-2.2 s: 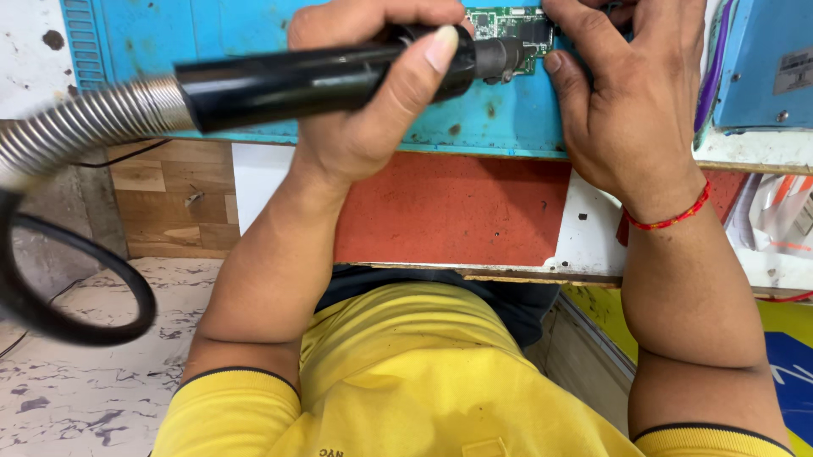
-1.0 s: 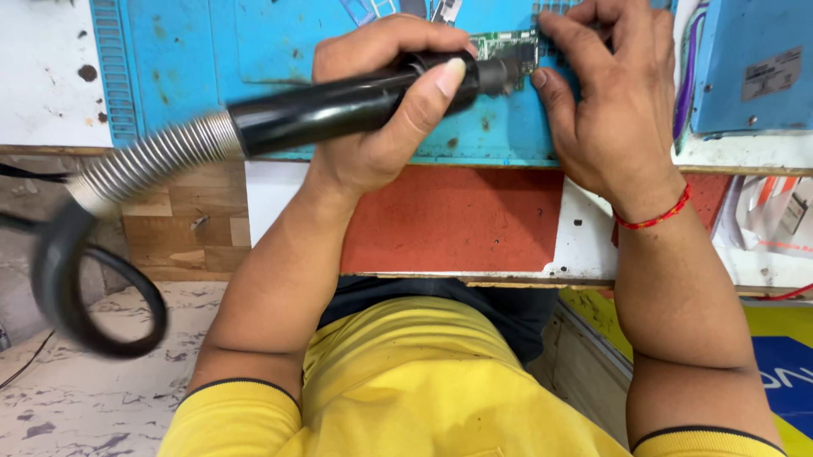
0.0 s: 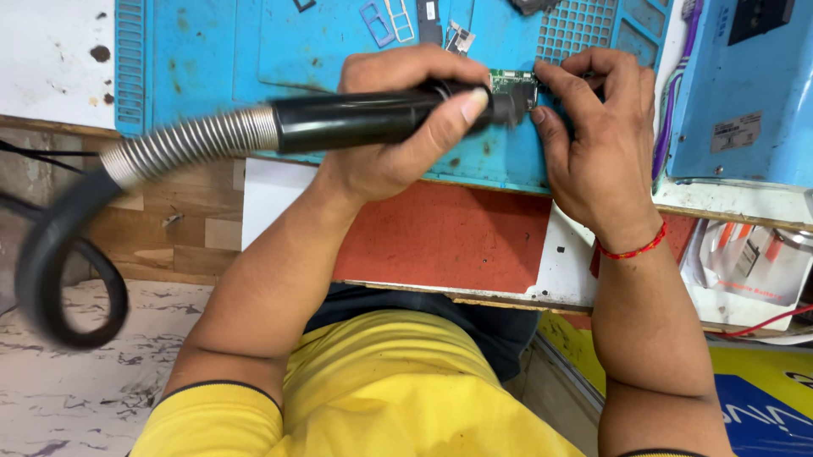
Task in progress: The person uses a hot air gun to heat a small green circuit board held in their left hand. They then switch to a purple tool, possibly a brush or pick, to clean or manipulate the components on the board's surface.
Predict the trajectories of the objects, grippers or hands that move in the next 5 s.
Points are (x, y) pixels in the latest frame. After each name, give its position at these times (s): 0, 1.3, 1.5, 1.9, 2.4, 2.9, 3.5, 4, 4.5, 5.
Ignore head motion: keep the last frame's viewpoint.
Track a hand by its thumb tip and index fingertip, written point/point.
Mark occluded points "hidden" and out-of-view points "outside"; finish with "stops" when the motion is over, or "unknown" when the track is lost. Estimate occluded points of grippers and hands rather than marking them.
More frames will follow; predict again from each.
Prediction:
black hot air gun: (379, 117) (364, 123) (364, 116) (382, 132) (367, 117) (372, 119) (366, 112) (372, 120) (372, 121) (364, 109)
left hand: (468, 96)/(471, 72) (451, 95)/(456, 73) (455, 89)/(456, 73) (472, 110)/(475, 89) (468, 102)/(470, 92) (470, 101)/(468, 84) (460, 89)/(465, 75) (467, 96)/(470, 79) (462, 92)/(462, 81) (468, 90)/(469, 84)
right hand: (544, 118)/(544, 77) (545, 120)/(541, 84) (546, 121)/(544, 84) (551, 127)/(548, 87) (556, 128)/(554, 102) (555, 128)/(553, 91) stops

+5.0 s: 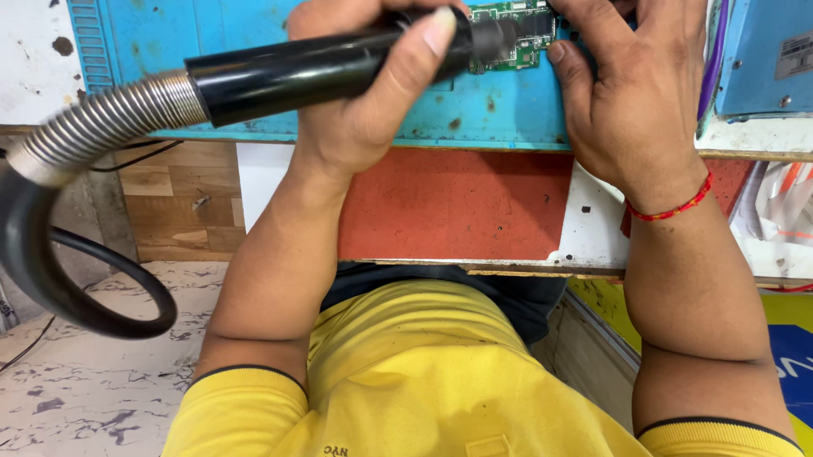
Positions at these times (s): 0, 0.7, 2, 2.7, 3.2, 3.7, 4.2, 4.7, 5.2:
black hot air gun: (327, 69) (346, 88) (337, 81) (341, 82) (327, 61) (337, 55) (344, 75) (344, 84) (343, 84)
left hand: (450, 27)/(455, 21) (445, 45)/(450, 25) (439, 31)/(449, 21) (447, 30)/(455, 6) (433, 10)/(438, 19) (450, 24)/(449, 32) (458, 36)/(460, 26) (449, 36)/(456, 25) (447, 24)/(453, 8)

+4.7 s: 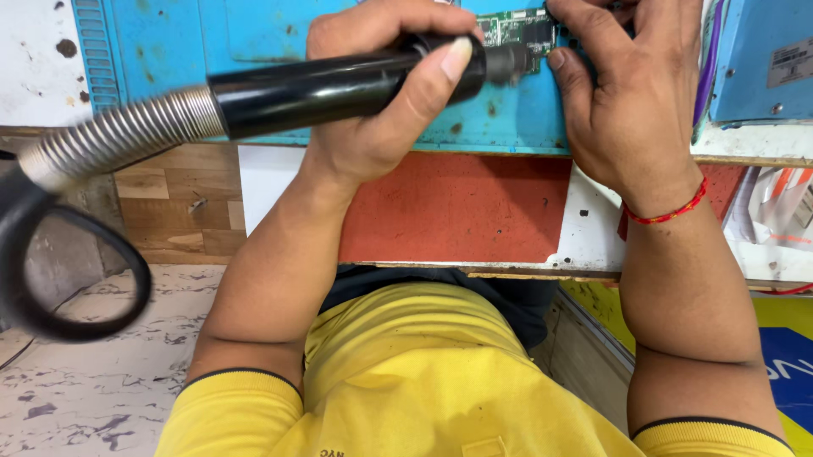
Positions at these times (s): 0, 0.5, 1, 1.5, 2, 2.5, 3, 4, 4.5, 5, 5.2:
black hot air gun: (343, 88) (342, 87) (329, 69) (328, 68) (347, 83) (325, 64) (330, 70) (348, 87) (352, 79) (351, 73) (341, 71)
left hand: (449, 41)/(455, 29) (446, 28)/(453, 12) (444, 25)/(445, 26) (448, 28)/(457, 25) (447, 41)/(452, 27) (441, 24)/(441, 28) (444, 33)/(453, 30) (465, 52)/(470, 21) (463, 36)/(467, 22) (463, 40)/(465, 27) (461, 35)/(463, 28)

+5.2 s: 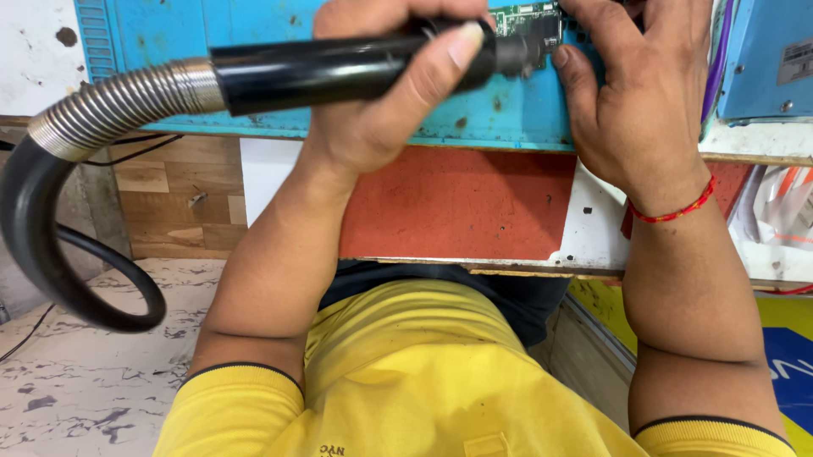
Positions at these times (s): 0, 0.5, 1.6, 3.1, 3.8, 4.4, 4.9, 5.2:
black hot air gun: (352, 70) (352, 78) (344, 77) (344, 76) (326, 59) (355, 92) (334, 61) (354, 84)
left hand: (470, 36)/(472, 29) (463, 29)/(459, 29) (456, 42)/(442, 56) (452, 21)/(459, 4) (441, 16)/(439, 35) (469, 57)/(471, 28) (450, 32)/(454, 14) (477, 49)/(477, 29)

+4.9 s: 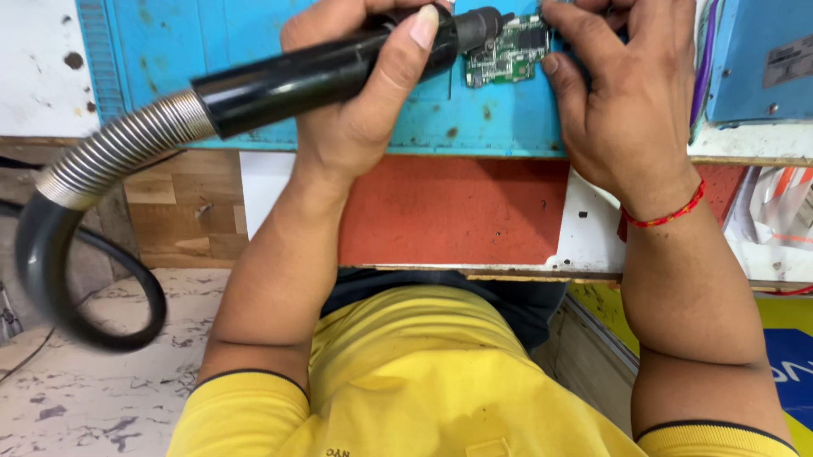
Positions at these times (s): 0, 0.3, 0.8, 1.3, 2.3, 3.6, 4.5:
black hot air gun: (324, 76) (343, 98) (352, 97) (334, 79) (338, 101) (333, 93) (335, 94)
left hand: (434, 46)/(439, 28) (460, 62)/(461, 41) (451, 52)/(456, 25) (442, 38)/(438, 37) (435, 49)/(438, 15) (444, 53)/(447, 20) (446, 60)/(453, 28)

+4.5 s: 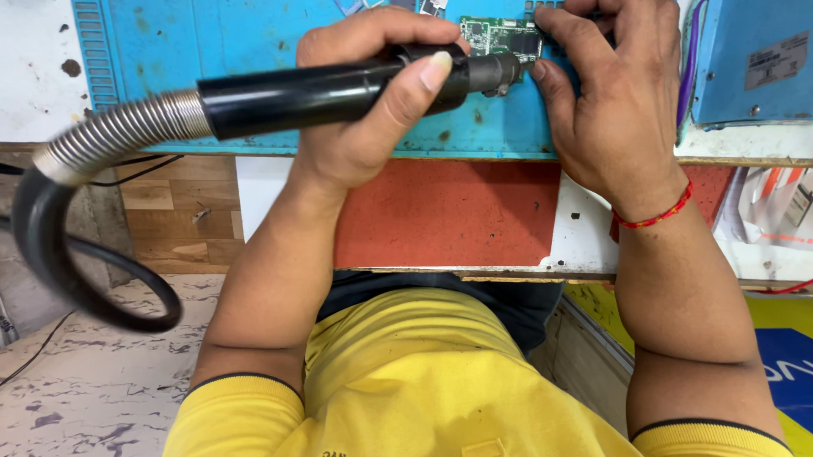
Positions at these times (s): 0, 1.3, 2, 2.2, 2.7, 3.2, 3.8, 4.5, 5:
black hot air gun: (330, 95) (335, 90) (335, 97) (334, 93) (374, 177) (381, 229) (368, 166) (350, 58) (344, 78)
small green circuit board: (500, 47) (502, 53) (501, 53) (505, 50) (482, 155) (489, 214) (532, 116) (534, 34) (523, 60)
left hand: (438, 62)/(445, 31) (440, 64)/(447, 34) (442, 64)/(450, 30) (448, 64)/(456, 31) (434, 160)/(441, 146) (434, 206)/(446, 195) (479, 132)/(486, 103) (450, 28)/(461, 15) (451, 23)/(461, 17)
right hand: (551, 75)/(550, 30) (554, 80)/(548, 34) (550, 76)/(548, 34) (553, 78)/(550, 33) (513, 169)/(510, 135) (520, 224)/(519, 188) (571, 193)/(657, 174) (576, 77)/(580, 5) (577, 80)/(572, 15)

